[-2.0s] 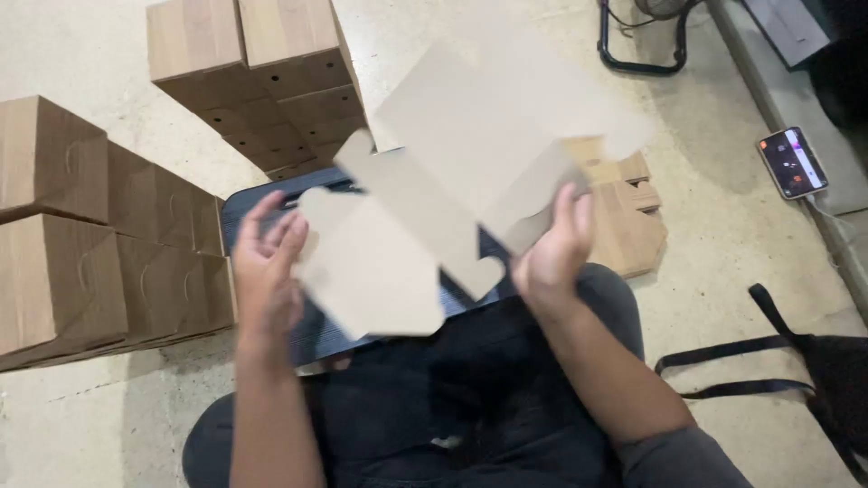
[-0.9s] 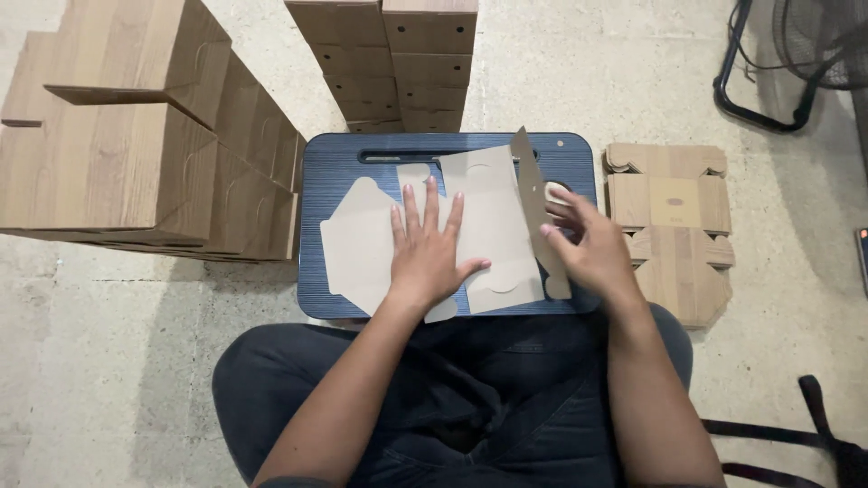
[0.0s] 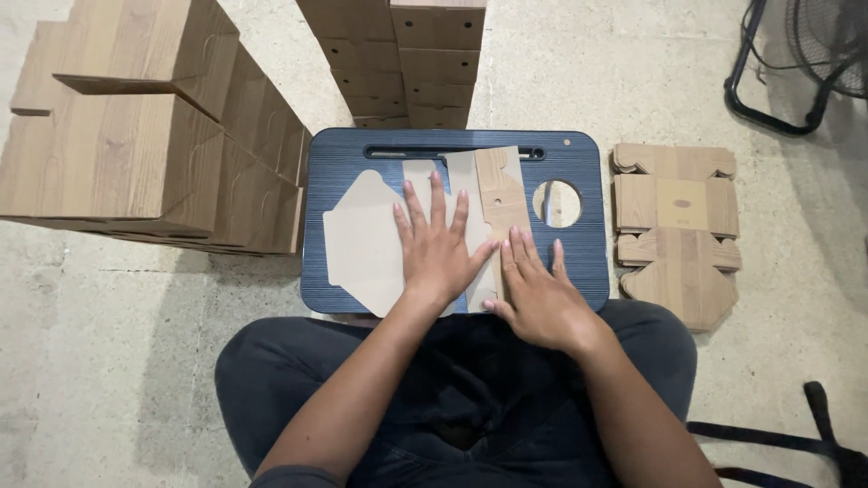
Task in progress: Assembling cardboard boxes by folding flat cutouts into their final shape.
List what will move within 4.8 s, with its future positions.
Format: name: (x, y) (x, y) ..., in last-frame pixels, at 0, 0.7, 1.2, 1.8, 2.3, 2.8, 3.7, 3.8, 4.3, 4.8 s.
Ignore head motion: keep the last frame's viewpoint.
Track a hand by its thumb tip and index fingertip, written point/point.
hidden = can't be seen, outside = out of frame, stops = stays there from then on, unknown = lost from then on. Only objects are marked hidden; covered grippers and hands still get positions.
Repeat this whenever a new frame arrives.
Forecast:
flat die-cut cardboard box blank: (441, 233) (438, 233) (439, 232) (439, 234) (438, 232) (475, 229) (506, 220) (503, 221) (449, 222) (447, 223)
left hand: (500, 240)/(461, 197) (498, 241)/(463, 197) (498, 246)/(465, 199) (492, 239)/(465, 197) (472, 293)/(442, 224) (488, 293)/(453, 226) (517, 269)/(475, 219) (500, 246)/(470, 216) (413, 173)/(383, 173) (479, 247)/(454, 200)
right hand: (480, 305)/(504, 246) (481, 285)/(506, 233) (468, 248)/(500, 197) (485, 267)/(530, 198) (489, 255)/(538, 202) (600, 225)/(592, 227) (599, 221)/(578, 185) (598, 226)/(571, 205) (471, 284)/(486, 218) (475, 289)/(489, 234)

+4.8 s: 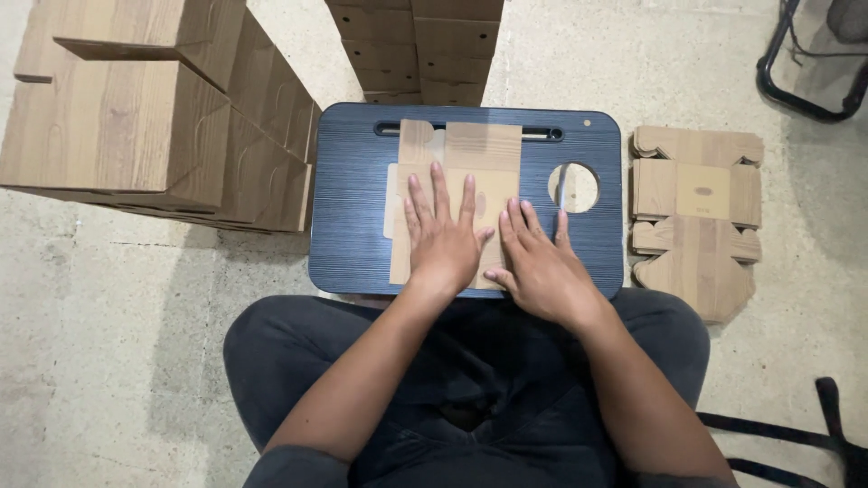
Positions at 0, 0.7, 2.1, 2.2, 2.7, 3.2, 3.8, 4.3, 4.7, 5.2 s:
flat die-cut cardboard box blank: (458, 203) (456, 206) (474, 205) (482, 208) (490, 204) (503, 203) (498, 200) stops
left hand: (491, 229)/(467, 180) (492, 231)/(466, 181) (492, 197)/(502, 218) (510, 192)/(517, 182) (421, 179)/(372, 166) (478, 178)/(462, 184) (506, 235)/(486, 187) (490, 244)/(465, 197) (499, 263)/(472, 208) (485, 239)/(466, 185)
right hand: (485, 272)/(502, 216) (480, 266)/(504, 220) (522, 224)/(517, 198) (537, 217)/(524, 192) (577, 214)/(582, 201) (546, 224)/(571, 190) (536, 227)/(566, 162) (494, 246)/(496, 198) stops

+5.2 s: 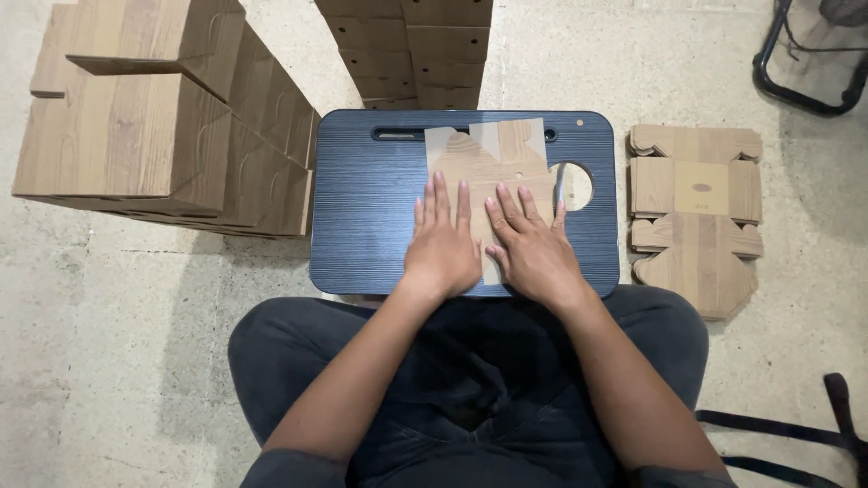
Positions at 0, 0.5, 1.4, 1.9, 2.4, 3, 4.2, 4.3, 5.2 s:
flat die-cut cardboard box blank: (488, 201) (487, 201) (470, 201) (429, 209) (420, 212) (418, 211) (432, 202) stops
left hand: (478, 239)/(459, 187) (502, 275)/(463, 196) (466, 215)/(443, 167) (501, 260)/(487, 214) (501, 258)/(494, 215) (499, 268)/(496, 241) (489, 289)/(488, 221) (490, 290)/(488, 221) (487, 251)/(479, 227)
right hand: (487, 247)/(486, 201) (487, 256)/(493, 195) (583, 210)/(601, 150) (550, 244)/(524, 201) (522, 230)/(540, 200) (524, 235)/(547, 170) (525, 280)/(515, 221) (518, 287)/(510, 218) (518, 255)/(502, 223)

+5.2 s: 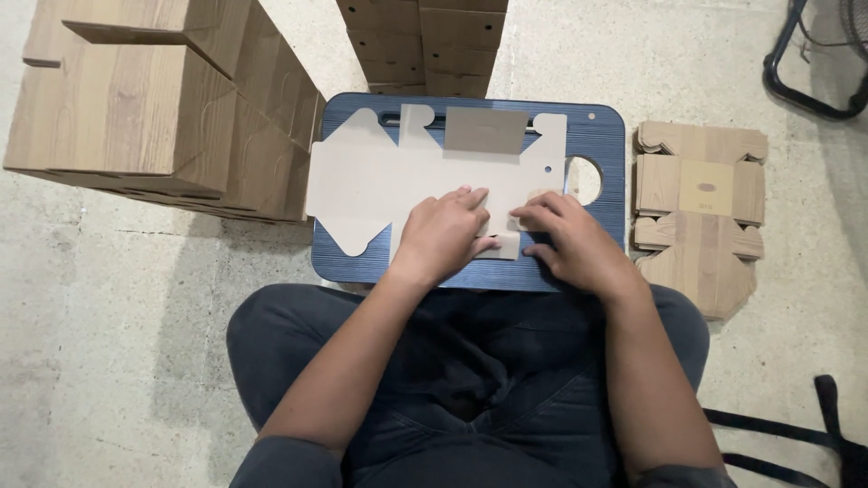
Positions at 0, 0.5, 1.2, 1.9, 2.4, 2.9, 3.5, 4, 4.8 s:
flat die-cut cardboard box blank: (442, 186) (441, 185) (440, 186) (443, 188) (471, 186) (508, 189) stops
left hand: (495, 243)/(487, 218) (470, 202)/(454, 189) (462, 222)/(462, 203) (441, 224)/(452, 198) (465, 241)/(481, 193) (470, 292)/(488, 208) (472, 278)/(482, 207) (460, 249)/(474, 199) (468, 230)/(452, 165)
right hand: (527, 248)/(511, 214) (498, 213)/(524, 203) (499, 216)/(511, 196) (510, 229)/(515, 186) (545, 237)/(551, 193) (584, 232)/(590, 184) (515, 262)/(513, 223) (493, 272)/(491, 228) (492, 231)/(510, 187)

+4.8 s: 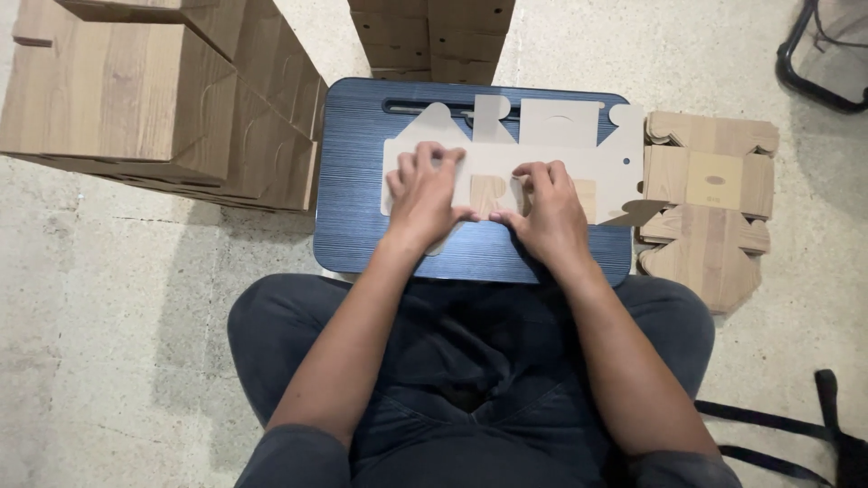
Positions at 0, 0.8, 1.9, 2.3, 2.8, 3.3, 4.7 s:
flat die-cut cardboard box blank: (515, 176) (542, 176) (554, 169) (553, 170) (557, 171) (552, 171) (525, 195)
left hand: (473, 221)/(458, 153) (469, 278)/(469, 184) (474, 206)/(469, 173) (466, 218)/(459, 162) (455, 223)/(453, 160) (453, 222)/(443, 184) (508, 239)/(521, 221)
right hand: (497, 222)/(517, 177) (533, 225)/(543, 179) (495, 216)/(519, 201) (503, 218)/(521, 196) (496, 219)/(525, 195) (511, 232)/(532, 162) (611, 195)/(581, 202)

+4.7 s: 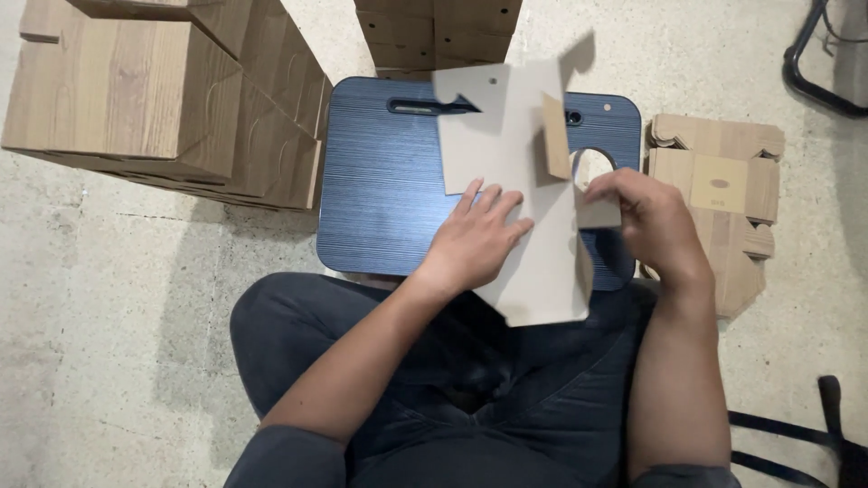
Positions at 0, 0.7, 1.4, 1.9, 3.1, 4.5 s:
flat die-cut cardboard box blank: (529, 197) (502, 195) (456, 184) (454, 181) (477, 177) (478, 175)
left hand: (512, 240)/(525, 223) (540, 256)/(526, 213) (500, 225)/(479, 180) (509, 211)/(483, 183) (504, 230)/(502, 184) (482, 216)/(463, 163)
right hand: (616, 198)/(586, 205) (580, 198)/(585, 184) (539, 249)/(535, 209) (526, 214)/(545, 167) (562, 206)/(559, 223) (510, 212)/(543, 174)

